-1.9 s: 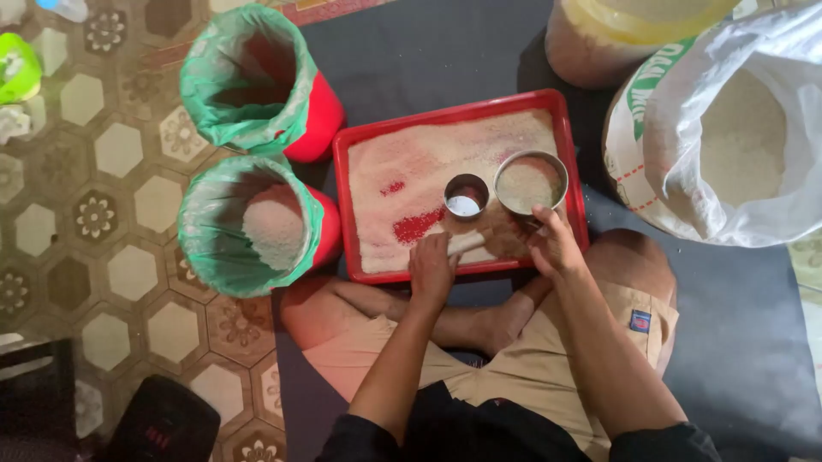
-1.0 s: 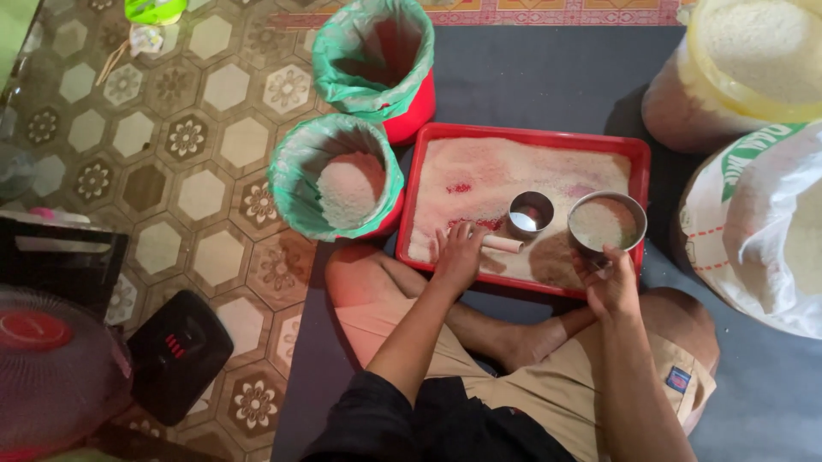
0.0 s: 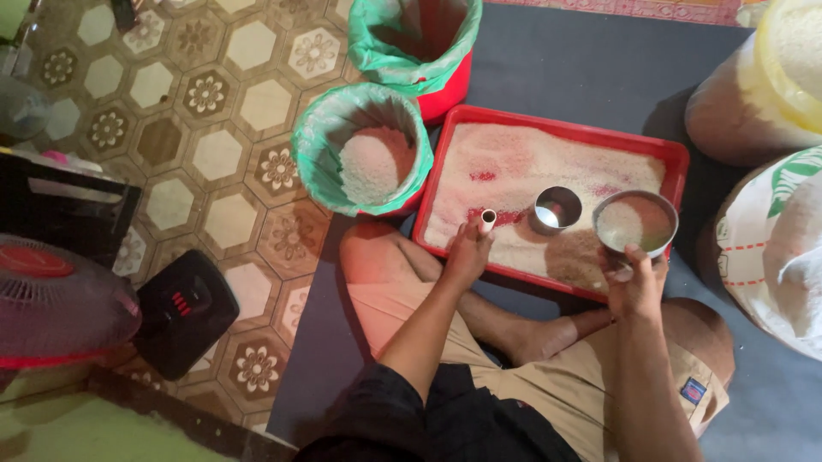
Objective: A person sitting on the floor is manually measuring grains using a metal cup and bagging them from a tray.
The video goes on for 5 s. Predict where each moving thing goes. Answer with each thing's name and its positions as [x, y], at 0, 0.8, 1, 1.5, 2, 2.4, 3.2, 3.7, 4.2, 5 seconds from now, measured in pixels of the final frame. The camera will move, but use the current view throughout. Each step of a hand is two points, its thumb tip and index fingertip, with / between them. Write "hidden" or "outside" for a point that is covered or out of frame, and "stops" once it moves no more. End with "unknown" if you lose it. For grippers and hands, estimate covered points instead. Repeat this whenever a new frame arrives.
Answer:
large steel mug with yellow label: [635, 226] [645, 193] [647, 191] [643, 190] [643, 186] [645, 185] [646, 182] stops
short white pipe: [487, 222] [488, 250] [488, 251] [490, 253] [492, 254] [492, 255] [498, 262] stops
left hand: [494, 236]/[488, 222] [498, 254]/[499, 239] [499, 253]/[503, 242] [500, 254]/[504, 244] [501, 256]/[506, 247] [501, 257]/[506, 248] [513, 268]/[507, 253] stops
right hand: [633, 240]/[648, 234] [616, 215]/[705, 214] [612, 214]/[705, 211] [611, 218]/[707, 206] [608, 214]/[711, 201] [607, 217]/[712, 198] [600, 215]/[713, 190] [604, 217]/[714, 189] stops

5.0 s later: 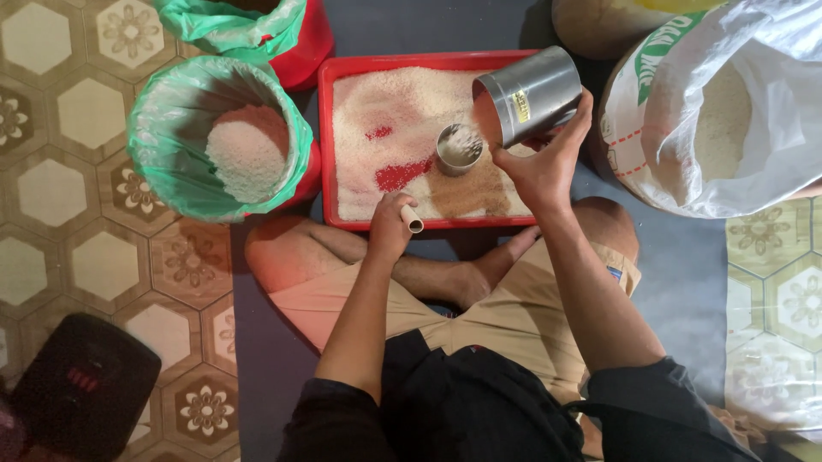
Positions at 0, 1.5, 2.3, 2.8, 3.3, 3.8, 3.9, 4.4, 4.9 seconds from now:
right hand: [497, 147]/[587, 91] [496, 149]/[580, 88] [495, 145]/[581, 83] [497, 142]/[585, 80] stops

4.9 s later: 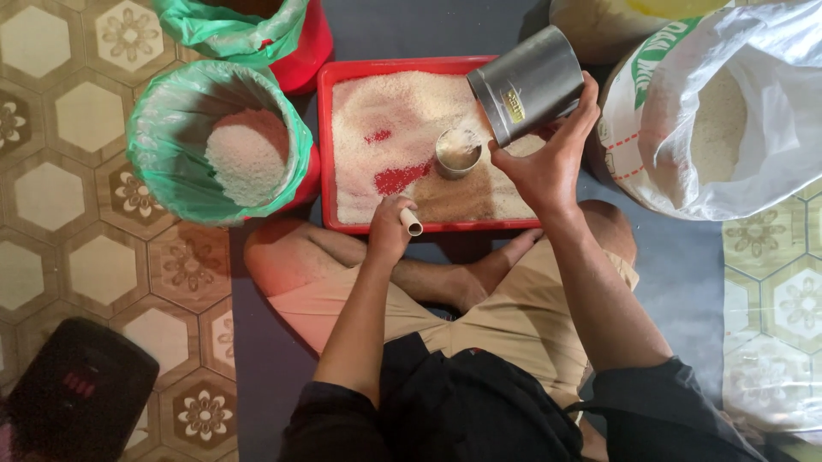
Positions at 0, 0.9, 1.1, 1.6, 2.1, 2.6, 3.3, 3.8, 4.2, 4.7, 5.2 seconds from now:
large steel mug with yellow label: [527, 85] [521, 83] [519, 84] [512, 96] [506, 106] [547, 138] stops
short white pipe: [410, 221] [409, 220] [409, 220] [409, 221] [409, 219] [415, 158] [451, 137] [482, 158] [481, 160] [465, 139] [435, 160]
left hand: [414, 223]/[415, 210] [411, 222]/[414, 208] [412, 222]/[413, 208] [415, 223]/[414, 209] [412, 221]/[414, 206] [415, 188]/[405, 164] [447, 163]/[437, 138] [468, 182]/[461, 157] [466, 186]/[474, 157] [457, 167]/[459, 137] [424, 184]/[417, 163]
right hand: [495, 146]/[583, 77] [493, 144]/[579, 76] [493, 146]/[579, 76] [490, 154]/[574, 76] [496, 153]/[545, 108] [521, 168]/[596, 137] [518, 160]/[584, 135] [518, 161]/[581, 137] [516, 161]/[581, 135] [523, 161]/[584, 139] [524, 157]/[585, 138]

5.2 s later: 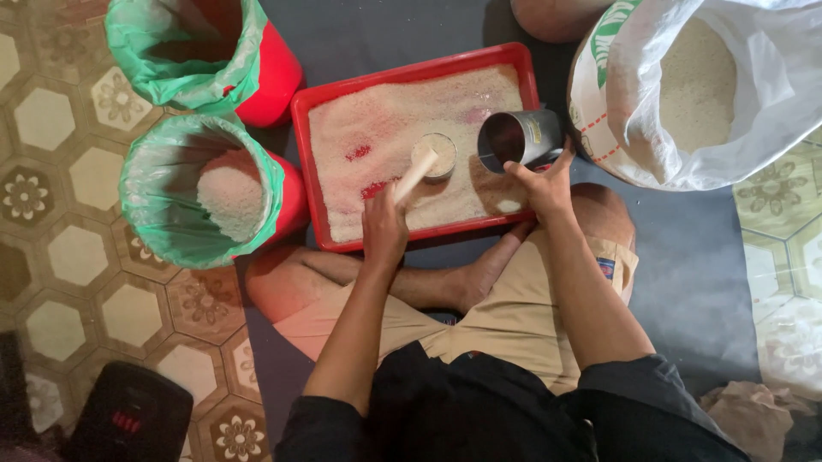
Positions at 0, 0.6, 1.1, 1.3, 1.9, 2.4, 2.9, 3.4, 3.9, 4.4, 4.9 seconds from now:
small steel measuring cup: [435, 157] [435, 156] [413, 156] [353, 143] [121, 191] [118, 209] [120, 210] [128, 211] [125, 216] [123, 225] [122, 231]
short white pipe: [412, 177] [424, 201] [433, 220] stops
left hand: [405, 202]/[397, 182] [458, 181]/[407, 140] [443, 167]/[387, 142] [395, 152]/[323, 129] [179, 173]/[64, 182] [161, 216]/[55, 199] [165, 221]/[60, 195] [171, 222]/[72, 188] [164, 231]/[71, 192] [165, 238]/[81, 198] [163, 244]/[85, 204]
right hand: [500, 162]/[566, 133] [503, 166]/[568, 134] [503, 163]/[569, 134] [505, 167]/[571, 138] [498, 168]/[564, 142] [501, 166]/[555, 145] [502, 166]/[565, 142] [501, 166]/[565, 141] [500, 165]/[562, 141] [496, 164]/[552, 148] [499, 164]/[563, 139]

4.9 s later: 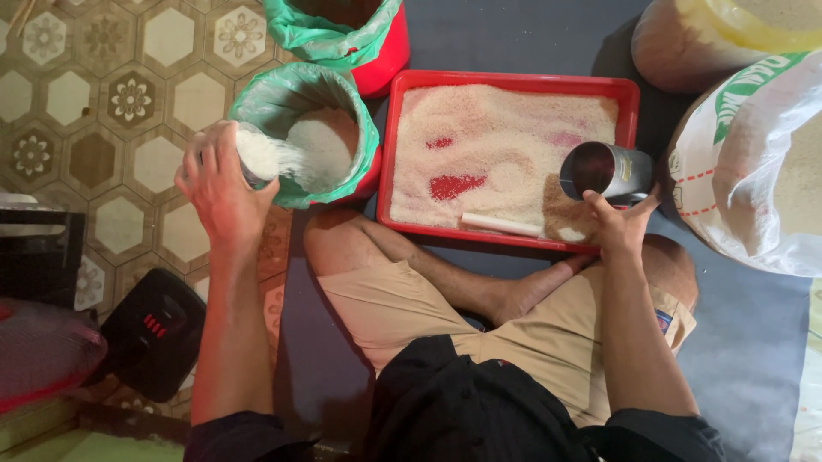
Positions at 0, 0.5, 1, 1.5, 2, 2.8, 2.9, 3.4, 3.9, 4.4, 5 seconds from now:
small steel measuring cup: [247, 154] [241, 158] [239, 159] [227, 155] [230, 147] [326, 101] [325, 96] [311, 112] [303, 122] [301, 131] [421, 151]
left hand: [272, 176]/[234, 120] [265, 181]/[237, 126] [256, 180]/[235, 126] [251, 178]/[228, 120] [260, 164]/[239, 109] [334, 103]/[273, 63] [323, 95]/[271, 65] [259, 91]/[280, 91] [252, 113]/[273, 112] [252, 116]/[274, 109] [389, 123]/[403, 119]
right hand: [582, 192]/[655, 184] [584, 192]/[656, 183] [584, 191]/[646, 187] [600, 189]/[647, 193] [582, 190]/[634, 194] [597, 194]/[657, 183] [600, 194]/[662, 183] [588, 195]/[658, 189] [590, 194]/[663, 189] [591, 196]/[660, 189] [591, 195]/[669, 190]

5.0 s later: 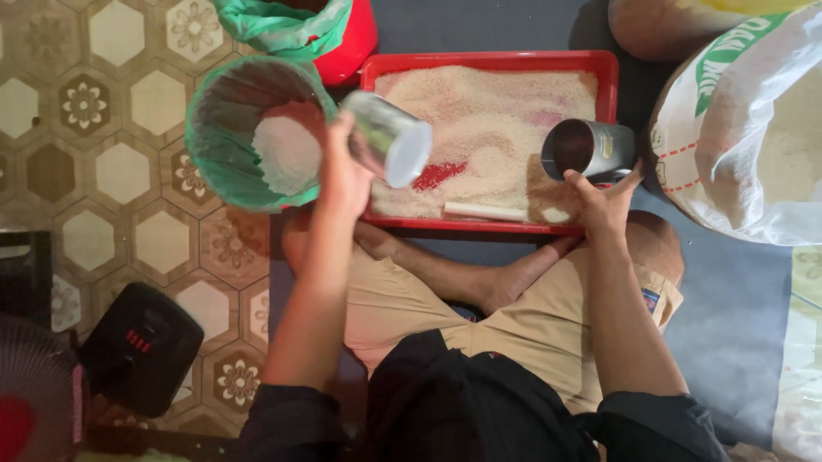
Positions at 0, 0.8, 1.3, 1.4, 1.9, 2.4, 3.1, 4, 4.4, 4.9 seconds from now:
large steel mug with yellow label: [588, 150] [530, 158] [577, 116] [581, 107] [500, 99] [538, 118] stops
small steel measuring cup: [385, 137] [470, 170] [416, 99] [405, 91] [454, 104] [488, 165] [543, 175] [577, 174] [578, 182] [557, 173]
left hand: [347, 109]/[364, 103] [491, 190]/[453, 148] [439, 114]/[395, 79] [431, 107]/[390, 68] [475, 122]/[443, 85] [501, 194]/[493, 146] [438, 132]/[417, 101] [463, 109]/[449, 81] [486, 112]/[478, 75] [465, 161]/[456, 131]
right hand: [565, 170]/[642, 159] [500, 194]/[567, 154] [540, 141]/[623, 120] [541, 132]/[623, 111] [469, 131]/[532, 99] [547, 149]/[568, 154] [563, 175]/[552, 165] [600, 179]/[588, 173] [595, 192]/[598, 182] [550, 187]/[589, 166]

